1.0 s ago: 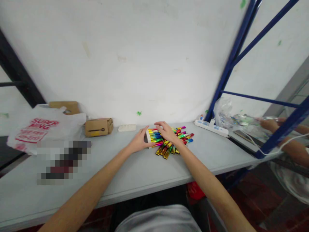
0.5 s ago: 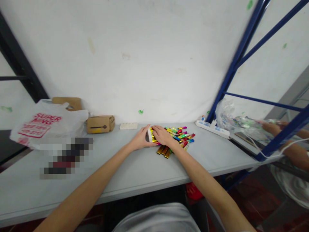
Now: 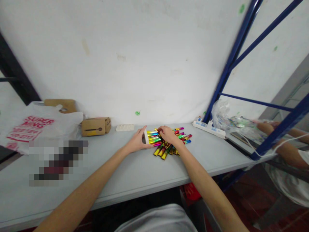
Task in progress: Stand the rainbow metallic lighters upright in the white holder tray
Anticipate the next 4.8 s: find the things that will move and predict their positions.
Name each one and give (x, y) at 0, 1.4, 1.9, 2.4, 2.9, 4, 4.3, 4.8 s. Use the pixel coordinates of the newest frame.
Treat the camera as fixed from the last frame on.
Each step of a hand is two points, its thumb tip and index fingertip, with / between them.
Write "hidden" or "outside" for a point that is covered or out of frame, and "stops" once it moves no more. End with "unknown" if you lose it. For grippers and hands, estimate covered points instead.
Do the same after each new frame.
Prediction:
right hand: (161, 131)/(158, 131) (152, 132)/(149, 129) (151, 136)/(149, 131) (155, 133)/(153, 131) (150, 136)/(149, 135) (151, 138)/(148, 137) (157, 136)/(153, 134) (149, 142)/(147, 142)

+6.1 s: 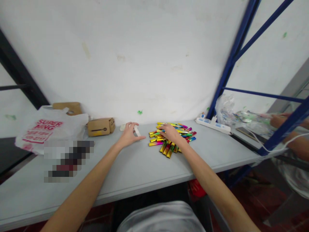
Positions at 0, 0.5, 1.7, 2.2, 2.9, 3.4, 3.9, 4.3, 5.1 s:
white holder tray: (137, 131) (134, 130) (129, 135) (130, 131) (138, 128) (141, 151) (149, 147) (150, 147) (142, 141)
gold metallic lighter: hidden hidden hidden hidden hidden hidden (165, 127) (162, 118) (159, 124)
left hand: (145, 137)/(139, 125) (143, 134)/(136, 125) (135, 139)/(124, 134) (138, 126)/(123, 126) (143, 129)/(134, 123) (142, 160)/(141, 147) (144, 155)/(148, 142) (149, 155)/(148, 143) (142, 146)/(138, 139)
right hand: (159, 132)/(158, 130) (158, 134)/(156, 132) (158, 134)/(156, 133) (158, 133)/(156, 132) (170, 125)/(169, 124) (161, 124)/(161, 122) (165, 128)/(164, 128) (163, 119)/(162, 119) (158, 118)/(158, 128)

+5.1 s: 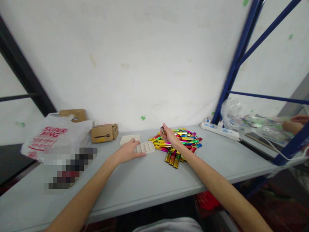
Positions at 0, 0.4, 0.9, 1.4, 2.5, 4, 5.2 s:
white holder tray: (145, 148) (151, 146) (152, 147) stops
gold metallic lighter: (163, 131) (164, 134) (160, 135) (147, 139) (143, 141) stops
blue-gold metallic lighter: hidden hidden hidden hidden (164, 135) (163, 133) (154, 138)
left hand: (146, 154)/(141, 145) (153, 152)/(148, 143) (147, 157)/(146, 143) (146, 157)/(144, 147) (147, 157)/(141, 149) stops
right hand: (162, 125)/(162, 135) (163, 129)/(165, 135) (161, 128)/(159, 138) (146, 135)/(147, 135) (160, 135)/(160, 134) (158, 134)/(160, 135) (153, 138)/(157, 142)

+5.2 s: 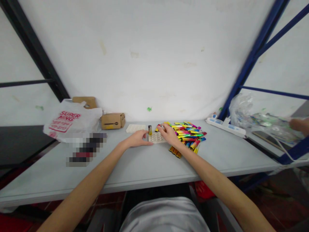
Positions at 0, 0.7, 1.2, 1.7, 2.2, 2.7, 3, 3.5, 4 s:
blue-gold metallic lighter: (160, 128) (153, 132) (151, 133) stops
pink-gold metallic lighter: hidden hidden hidden (171, 129) (171, 124) (166, 126) (168, 128) (165, 128) (153, 132)
right hand: (158, 128)/(162, 132) (154, 131)/(155, 134) (150, 135)/(153, 134) (170, 132)/(170, 129) (166, 124)/(169, 125) (162, 124)/(164, 131) (167, 122)/(170, 131) (164, 123)/(161, 131) (153, 129)/(153, 131)

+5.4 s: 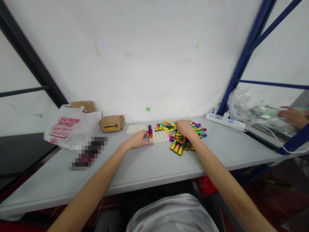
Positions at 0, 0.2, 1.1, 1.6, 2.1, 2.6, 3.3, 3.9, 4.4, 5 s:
gold metallic lighter: (177, 124) (177, 125) (166, 126) (163, 127) (169, 128) (164, 128) (155, 133) (152, 135) stops
right hand: (179, 125)/(176, 125) (177, 125)/(177, 127) (161, 127)/(165, 129) (162, 125)/(162, 130) (168, 119)/(171, 128) (162, 122)/(164, 131) (157, 131)/(156, 131) (154, 134)/(153, 134) (151, 135)/(153, 132) (175, 126)/(175, 126)

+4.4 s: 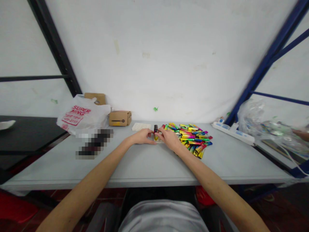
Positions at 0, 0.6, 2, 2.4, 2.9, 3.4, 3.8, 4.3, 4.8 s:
red-gold metallic lighter: hidden (182, 132) (180, 124) (179, 124) (178, 128) (172, 128) (159, 135) (157, 135) (156, 136)
right hand: (156, 135)/(158, 132) (181, 129)/(181, 129) (175, 123)/(179, 130) (175, 123)/(177, 129) (174, 127)/(179, 133) (169, 128)/(169, 131) (159, 135)/(162, 139) (156, 137)/(158, 136) (160, 134)/(160, 137)

